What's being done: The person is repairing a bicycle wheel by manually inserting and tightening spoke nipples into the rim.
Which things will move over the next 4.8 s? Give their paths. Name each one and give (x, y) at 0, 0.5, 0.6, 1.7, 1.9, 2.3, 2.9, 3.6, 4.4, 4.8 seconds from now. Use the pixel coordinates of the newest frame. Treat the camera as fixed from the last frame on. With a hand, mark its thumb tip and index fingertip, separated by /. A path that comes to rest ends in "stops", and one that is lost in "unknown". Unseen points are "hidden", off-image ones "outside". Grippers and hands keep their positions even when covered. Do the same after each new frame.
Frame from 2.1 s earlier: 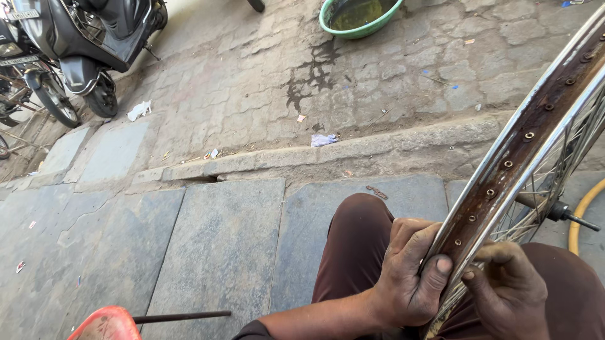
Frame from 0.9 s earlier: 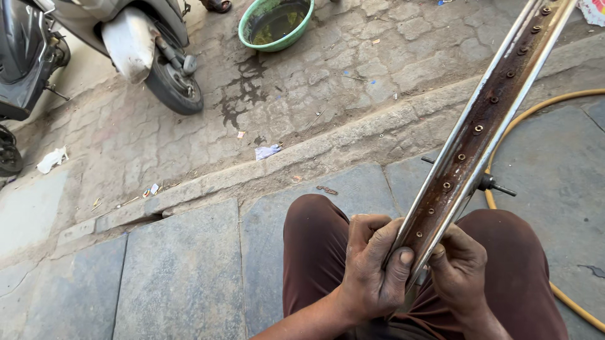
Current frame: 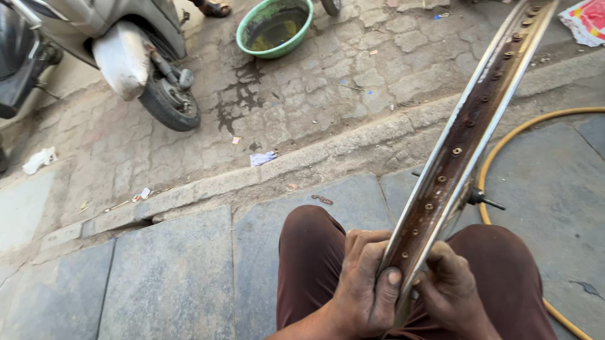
rusty spoked bicycle wheel: (456, 170) (449, 166) (448, 166) (461, 176) (459, 177) (455, 173) (449, 170) (449, 159) (450, 168) (446, 166)
round metal spoke wrench: hidden hidden hidden (419, 214) (409, 214) (409, 219) (404, 217) (428, 232) hidden hidden
left hand: (400, 267)/(401, 244) (396, 256)/(392, 236) (395, 256)/(390, 235) (393, 221)/(390, 187) (391, 221)/(388, 188) (392, 217)/(389, 184) (386, 214)/(383, 182) (394, 219)/(389, 187) (391, 223)/(391, 204) (378, 214)/(384, 200)
right hand: (411, 269)/(411, 254) (404, 254)/(417, 240) (405, 255)/(418, 241) (418, 216)/(426, 200) (421, 220)/(426, 207) (419, 222)/(427, 208) (398, 232)/(408, 205) (402, 220)/(403, 210) (412, 217)/(393, 217) (407, 226)/(390, 214)

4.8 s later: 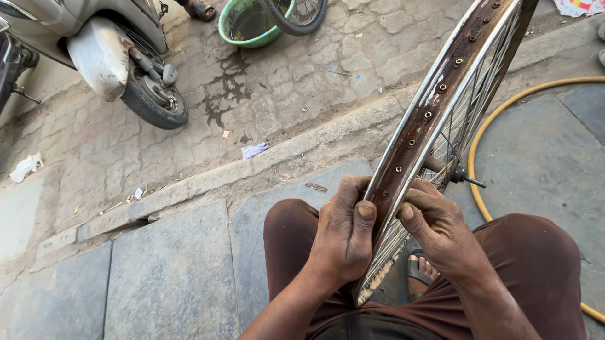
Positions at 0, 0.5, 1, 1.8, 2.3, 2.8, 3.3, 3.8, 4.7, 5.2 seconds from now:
rusty spoked bicycle wheel: (437, 146) (440, 149) (432, 158) (477, 141) (460, 120) (442, 142) (420, 147) (427, 141) (434, 142) (429, 129)
round metal spoke wrench: hidden (408, 212) (500, 195) (500, 195) (535, 233) (573, 162) (379, 217) (380, 179) (365, 180) (362, 169)
left hand: (372, 199)/(377, 185) (388, 195)/(381, 180) (388, 172)/(378, 155) (414, 159)/(389, 140) (418, 169)/(411, 136) (386, 195)/(388, 159) (361, 184)/(353, 152) (347, 173)/(340, 141) (342, 173)/(335, 143) (335, 165)/(332, 140)
right hand: (401, 209)/(384, 199) (396, 212)/(396, 189) (548, 203)/(556, 206) (515, 244)/(534, 239) (530, 231)/(533, 237) outside (404, 214)/(413, 196) (371, 191)/(393, 169) (362, 194)/(357, 166) (363, 176)/(359, 151)

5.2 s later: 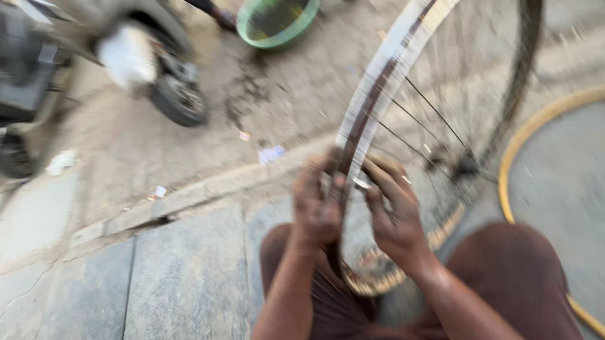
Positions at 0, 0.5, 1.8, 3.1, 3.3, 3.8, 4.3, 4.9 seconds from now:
rusty spoked bicycle wheel: (435, 142) (436, 146) (454, 151) (469, 153) (468, 154) (444, 159) stops
round metal spoke wrench: (362, 180) hidden hidden (373, 184) (371, 188) (380, 180) (386, 190) (388, 190)
left hand: (340, 175)/(336, 150) (357, 181)/(352, 150) (367, 180)/(367, 158) (353, 178)/(351, 158) (353, 179)/(351, 159) (360, 174)/(357, 154) (363, 180)/(363, 160) (365, 185)/(360, 172)
right hand: (367, 187)/(364, 161) (390, 180)/(379, 167) (394, 196)/(404, 181) (369, 195)/(363, 176) (379, 195)/(370, 175) (381, 181)/(371, 179) (384, 198)/(375, 181) (373, 192)/(374, 187)

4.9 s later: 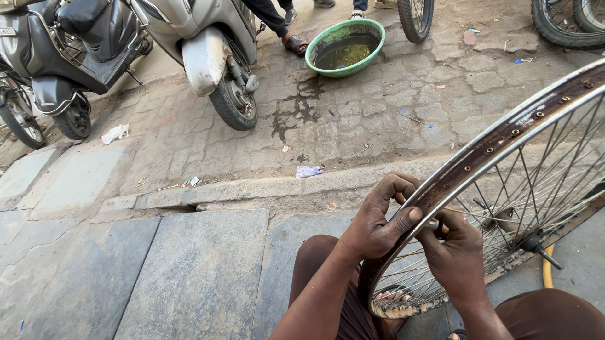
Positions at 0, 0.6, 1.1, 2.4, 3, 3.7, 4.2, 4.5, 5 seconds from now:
rusty spoked bicycle wheel: (496, 206) (498, 195) (497, 204) (504, 198) (520, 201) (518, 198) (511, 197) (512, 196) (504, 199)
round metal spoke wrench: (432, 225) (434, 228) (445, 235) (441, 238) (444, 243) hidden hidden hidden hidden
left hand: (420, 213)/(414, 200) (419, 215)/(412, 187) (422, 220)/(418, 192) (422, 220)/(423, 195) (426, 226)/(426, 201) (423, 225)/(424, 199) (423, 225)/(424, 200) (426, 232)/(429, 205) (427, 233)/(432, 205)
right hand: (416, 224)/(417, 219) (423, 231)/(421, 215) (421, 233)/(423, 224) (435, 239)/(432, 227) (422, 237)/(422, 230) (433, 237)/(425, 229) (432, 243)/(426, 222) (425, 238)/(427, 226) (429, 243)/(431, 235)

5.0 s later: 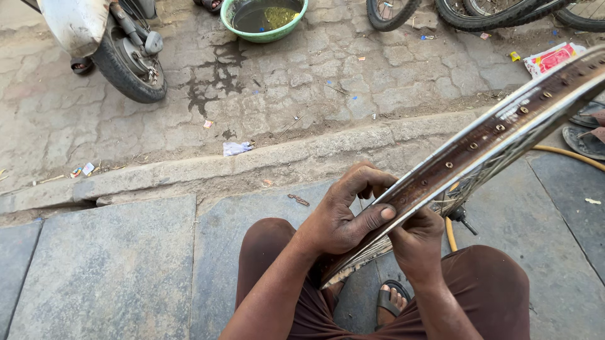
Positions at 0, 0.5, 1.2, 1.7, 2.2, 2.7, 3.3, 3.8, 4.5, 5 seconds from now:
rusty spoked bicycle wheel: (458, 170) (466, 166) (467, 177) (455, 173) (462, 173) (473, 167) (479, 172) (494, 175) (485, 184) (492, 198)
round metal spoke wrench: hidden hidden hidden hidden (403, 217) (379, 181) (373, 190) (385, 197) (447, 229) hidden
left hand: (394, 212)/(397, 182) (396, 213)/(396, 184) (397, 224)/(399, 195) (369, 199)/(387, 175) (381, 200)/(394, 179) (374, 175)/(368, 160) (370, 182)/(367, 165) (372, 185)/(370, 162) (421, 209)/(425, 193) (435, 213)/(450, 206)
right hand: (383, 217)/(385, 209) (387, 219)/(389, 205) (384, 220)/(384, 216) (417, 212)/(400, 216) (384, 216)/(381, 204) (370, 194)/(373, 177) (369, 195)/(373, 177) (385, 205)/(386, 195) (439, 242)/(421, 207) (459, 239)/(477, 224)

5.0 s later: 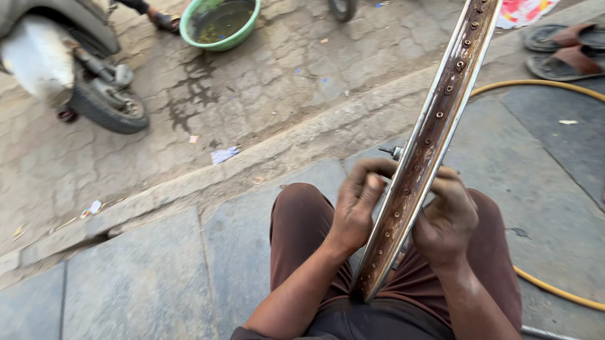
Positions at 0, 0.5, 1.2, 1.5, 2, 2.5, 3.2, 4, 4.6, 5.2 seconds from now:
rusty spoked bicycle wheel: (425, 151) (431, 153) (416, 151) (417, 160) (409, 167) (399, 170) (398, 155) (384, 152) (388, 151) (382, 152)
left hand: (378, 176)/(395, 167) (396, 185)/(418, 169) (390, 194)/(401, 176) (386, 200)/(404, 184) (373, 212)/(398, 197) (369, 229)/(395, 214) (390, 186)/(401, 183) (384, 171)/(400, 171) (387, 177)/(412, 168) (383, 188)/(397, 175)
right hand: (405, 196)/(418, 178) (415, 194)/(429, 185) (408, 197)/(407, 179) (415, 203)/(409, 182) (407, 219)/(395, 196) (401, 236)/(401, 215) (465, 55)/(454, 60) (349, 58)/(368, 52) (350, 59)/(369, 52) (355, 63)/(372, 54)

